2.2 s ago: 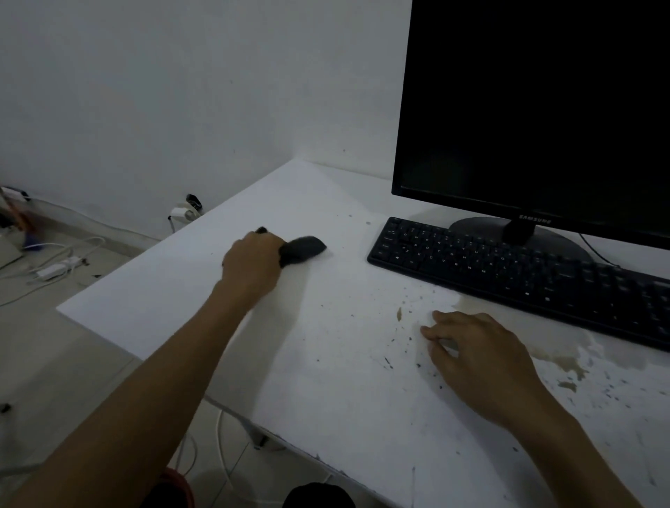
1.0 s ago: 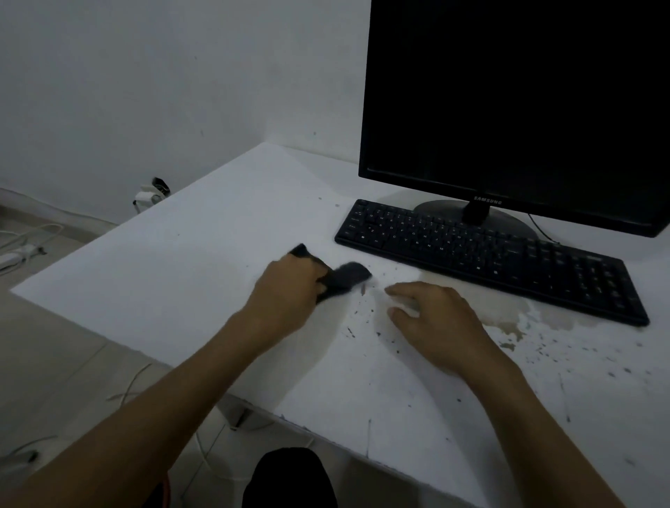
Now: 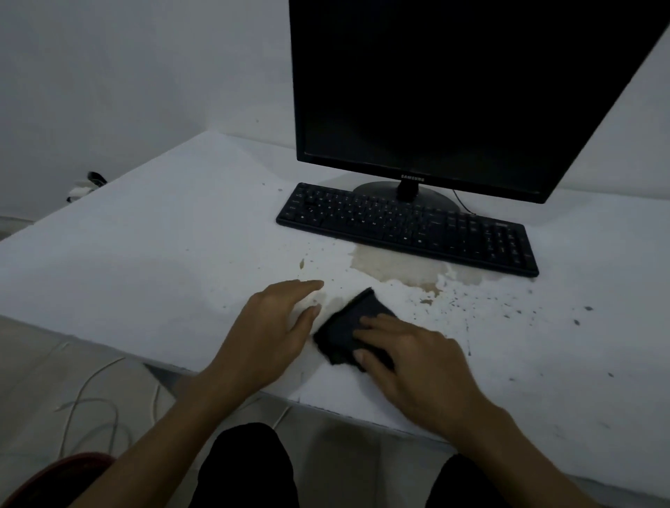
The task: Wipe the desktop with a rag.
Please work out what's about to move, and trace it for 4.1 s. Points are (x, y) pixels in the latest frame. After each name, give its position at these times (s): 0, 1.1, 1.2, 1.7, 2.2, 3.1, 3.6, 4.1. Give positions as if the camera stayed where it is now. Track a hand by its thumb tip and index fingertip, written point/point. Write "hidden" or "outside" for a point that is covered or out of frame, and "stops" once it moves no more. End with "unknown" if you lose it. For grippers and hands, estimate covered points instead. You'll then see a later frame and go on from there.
dark gray rag: (356, 329) (538, 349) (564, 346) (565, 305) (646, 362) (546, 334) (545, 338) (549, 358)
left hand: (321, 308)/(324, 281) (467, 323)/(473, 299) (474, 323)/(480, 298) (465, 312)/(477, 294) (468, 314)/(476, 296) (446, 308)/(467, 292) (479, 301)/(474, 289) (523, 302)/(547, 282)
right hand: (359, 347)/(350, 336) (534, 373)/(522, 353) (570, 367)/(561, 346) (563, 310)/(553, 313) (652, 384)/(640, 360) (546, 351)/(531, 336) (528, 349)/(518, 321) (557, 340)/(557, 343)

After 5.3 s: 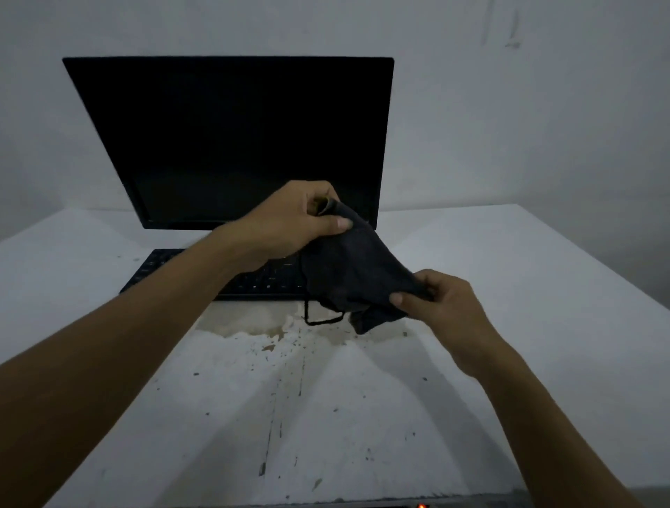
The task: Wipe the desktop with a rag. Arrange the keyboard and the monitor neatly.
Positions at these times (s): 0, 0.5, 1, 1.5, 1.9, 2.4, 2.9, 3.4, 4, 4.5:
dark gray rag: (359, 270) (438, 266) (445, 277) (435, 276) (429, 275) (448, 270) stops
black keyboard: (262, 279) (262, 279) (262, 279) (262, 279) (262, 279) (262, 279) (262, 279) (261, 271) (262, 275) (256, 295)
left hand: (350, 218)/(343, 221) (406, 233)/(401, 231) (426, 266)/(422, 265) (425, 267)/(414, 279) (414, 262)/(408, 263) (360, 259)/(355, 257) (252, 274)/(243, 264) (192, 263)/(161, 258) (199, 262)/(158, 257) (192, 282)/(152, 270)
right hand: (393, 298)/(397, 295) (476, 237)/(490, 226) (474, 256)/(479, 245) (456, 263)/(455, 265) (452, 256)/(450, 252) (391, 250)/(396, 232) (305, 279)/(317, 265) (330, 261)/(363, 255) (324, 256)/(364, 250) (329, 275)/(370, 260)

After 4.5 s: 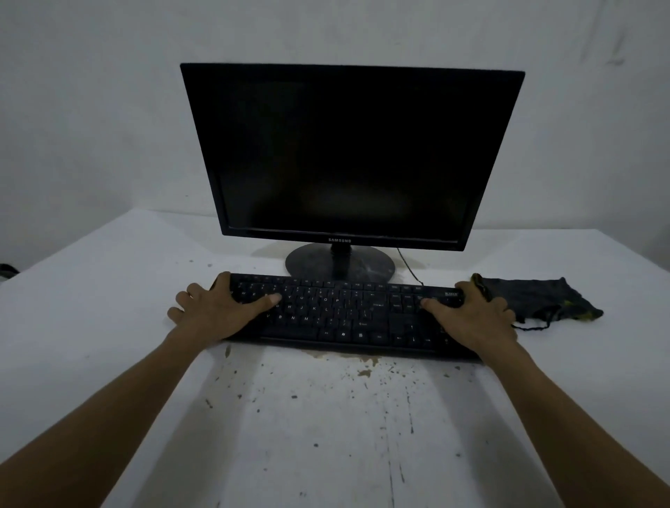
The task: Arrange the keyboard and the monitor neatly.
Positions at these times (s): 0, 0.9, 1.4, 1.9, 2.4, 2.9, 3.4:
black keyboard: (341, 314) (341, 337) stops
left hand: (277, 297)/(229, 280) (313, 323)/(288, 286) (325, 335)/(306, 295) (328, 314)/(307, 273) (337, 222)/(326, 190) (338, 298)/(345, 267) (313, 375)/(314, 318)
right hand: (423, 299)/(460, 284) (375, 329)/(401, 291) (373, 340)/(388, 308) (377, 322)/(385, 303) (388, 210)/(406, 179) (345, 307)/(353, 264) (350, 371)/(357, 322)

